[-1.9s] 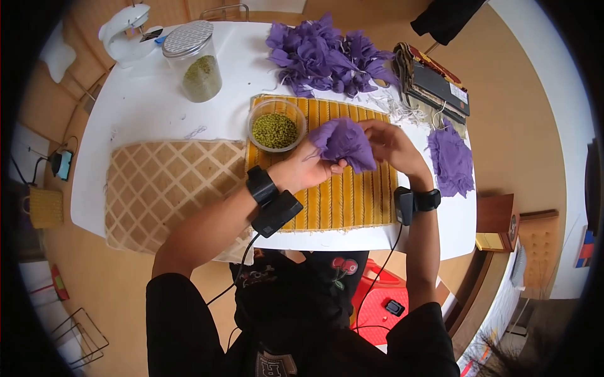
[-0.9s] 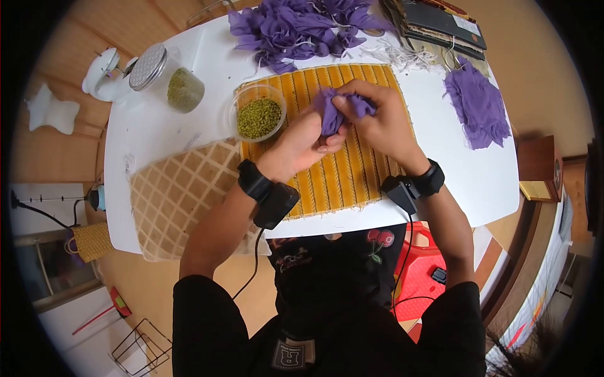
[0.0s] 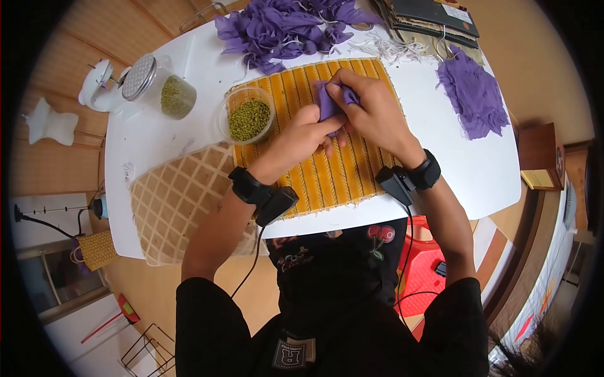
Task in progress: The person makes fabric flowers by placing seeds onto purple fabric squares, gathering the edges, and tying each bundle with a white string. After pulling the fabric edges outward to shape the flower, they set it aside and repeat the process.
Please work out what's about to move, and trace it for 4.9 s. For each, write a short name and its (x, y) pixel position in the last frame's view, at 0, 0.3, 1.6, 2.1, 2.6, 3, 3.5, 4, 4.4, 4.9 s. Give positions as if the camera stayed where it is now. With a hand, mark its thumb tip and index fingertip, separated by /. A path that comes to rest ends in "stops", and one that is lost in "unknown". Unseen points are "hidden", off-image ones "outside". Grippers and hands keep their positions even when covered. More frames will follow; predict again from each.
purple fabric bundle: (332, 100) (335, 101) (331, 122) (333, 121) (331, 125) (329, 127) (331, 120) (326, 114) (335, 102) (349, 87)
left hand: (343, 113)/(347, 124) (342, 107)/(339, 128) (325, 111)/(340, 121) (330, 118)/(344, 123) (331, 118)/(340, 129) (331, 126)/(339, 130) (337, 128)/(344, 139) (320, 100)/(317, 122) (338, 114)/(335, 125) (335, 112)/(332, 121)
right hand: (337, 92)/(337, 95) (358, 70)/(349, 59) (328, 98)/(329, 98) (331, 97)/(332, 97) (332, 97)/(332, 95) (332, 102)/(330, 98) (330, 96)/(336, 97) (336, 113)/(326, 93) (344, 108)/(347, 99) (344, 106)/(341, 77)

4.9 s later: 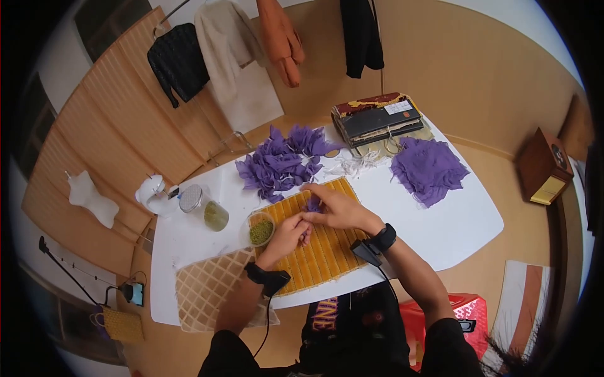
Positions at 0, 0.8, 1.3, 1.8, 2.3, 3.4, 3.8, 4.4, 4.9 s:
purple fabric bundle: (312, 205) (302, 225) (308, 222) (305, 222) (322, 215) (320, 209) (316, 211) (299, 213) (300, 214)
white string: hidden hidden hidden hidden hidden hidden hidden (317, 213) (312, 225)
left hand: (309, 221)/(309, 227) (300, 212)/(309, 221) (309, 221)/(313, 225) (309, 220)/(305, 216) (320, 221)/(321, 222) (317, 222)/(321, 219) (317, 222)/(318, 221) (309, 219)/(311, 215) (309, 220)/(313, 221)
right hand: (307, 216)/(304, 200) (311, 217)/(312, 212) (310, 213)/(315, 214) (308, 210)/(317, 218) (349, 178)/(347, 176) (371, 163)/(367, 161) (377, 158)/(374, 153) (326, 210)/(323, 207) (315, 220)/(314, 214)

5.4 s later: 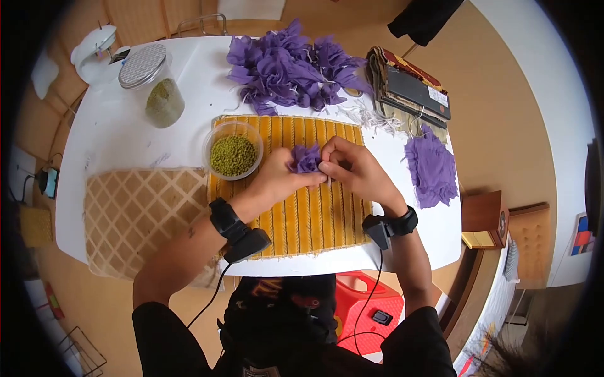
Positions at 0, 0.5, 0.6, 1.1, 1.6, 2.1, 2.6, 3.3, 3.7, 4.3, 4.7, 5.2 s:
purple fabric bundle: (306, 159) (308, 160) (309, 161) (301, 148) (306, 158) (313, 167) (313, 166) (306, 157) (305, 156) (309, 161) (306, 161) (310, 171)
white string: (326, 172) (330, 166) (329, 166) (319, 154) (328, 161) (332, 168) (331, 169) (321, 164) (325, 160) (326, 170) stops
left hand: (324, 178)/(322, 174) (323, 171)/(324, 166) (323, 173)/(325, 167) (316, 156)/(315, 149) (322, 169)/(320, 162) (327, 180)/(327, 174) (327, 177)/(327, 169) (321, 164)/(316, 157) (321, 164)/(317, 160) (319, 163)/(320, 161) (321, 162)/(321, 157) (324, 174)/(323, 168)
right hand: (321, 167)/(328, 163) (345, 161)/(344, 159) (340, 159)/(338, 158) (321, 168)/(319, 169) (339, 158)/(338, 157) (335, 156)/(335, 155) (330, 162)/(327, 163) (323, 178)/(321, 184) (322, 175)/(319, 182) (334, 163)/(326, 180) (333, 169)/(328, 174) (330, 165)/(326, 171)

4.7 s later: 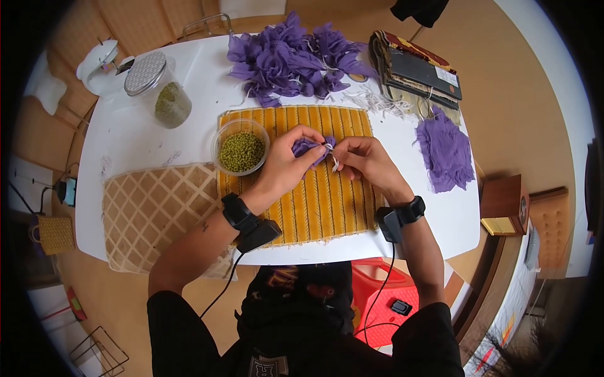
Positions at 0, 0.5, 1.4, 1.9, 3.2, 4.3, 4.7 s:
purple fabric bundle: (311, 149) (316, 158) (314, 166) (320, 167) (318, 172) (312, 180) (314, 181)
left hand: (324, 148)/(325, 144) (329, 160)/(329, 155) (324, 164)/(322, 157) (330, 161)/(329, 159) (329, 162)/(330, 159) (324, 160)/(326, 156) (322, 161)/(322, 157)

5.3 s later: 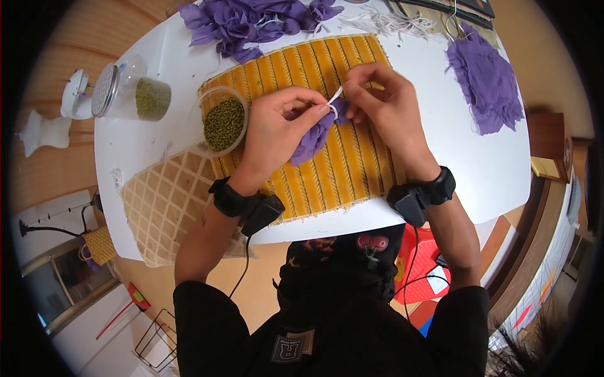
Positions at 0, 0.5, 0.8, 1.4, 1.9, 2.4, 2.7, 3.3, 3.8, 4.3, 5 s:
purple fabric bundle: (316, 135) (314, 137) (315, 136) (325, 140) (338, 147) (344, 141) (353, 128) (365, 99) (356, 122) (310, 35) (310, 35)
white string: (334, 101) (329, 104) (330, 104) (339, 111) (339, 113) (340, 110) (350, 103) (337, 112) hidden hidden hidden
left hand: (323, 109)/(325, 104) (322, 107)/(323, 101) (324, 107)/(326, 100) (327, 109)/(329, 103) (326, 115)/(332, 108) (329, 114)/(332, 109) (324, 116)/(327, 111) (325, 121)/(325, 119) (345, 125)/(347, 99) (361, 78)/(349, 66) (374, 142)/(372, 141)
right hand: (352, 87)/(350, 82) (338, 113)/(337, 101) (338, 107)/(335, 106) (341, 105)/(339, 116) (335, 122)/(340, 121) (349, 107)/(348, 106) (364, 98)/(362, 93) (366, 87)/(372, 89) (383, 75)/(373, 77) (379, 75)/(372, 74) (479, 80)/(482, 77)

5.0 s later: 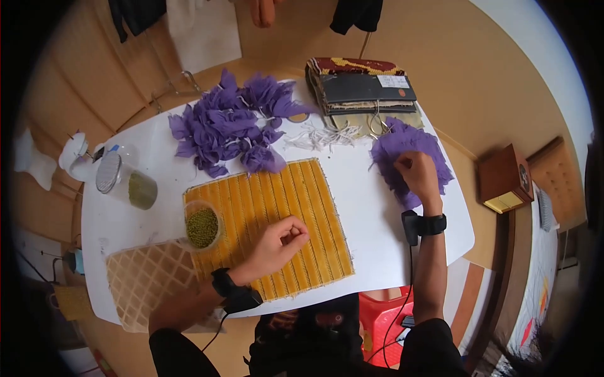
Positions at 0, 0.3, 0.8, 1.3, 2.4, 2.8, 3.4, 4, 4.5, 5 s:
purple fabric square: (408, 156) (408, 156) (407, 154) (400, 150) (341, 147) (270, 230) (264, 237) (268, 250) (274, 232) (271, 243)
pinch of green seeds: hidden hidden hidden hidden hidden hidden hidden (202, 227) (237, 202) (259, 232)
left hand: (307, 237)/(305, 237) (304, 236)/(302, 236) (303, 235)/(301, 235) (301, 233)/(299, 234) (255, 198)/(282, 197) (244, 193)/(272, 189) (236, 196)/(266, 196) (240, 230)/(255, 207) (233, 192)/(262, 206) (238, 194)/(272, 198)
right hand: (399, 166)/(401, 162) (396, 162)/(400, 160) (396, 163)/(400, 161) (421, 138)/(414, 143) (361, 112)/(348, 121) (249, 220)/(246, 215) (227, 222)/(217, 214) (205, 233)/(197, 228) (236, 215)/(234, 211) (269, 227)/(261, 225)

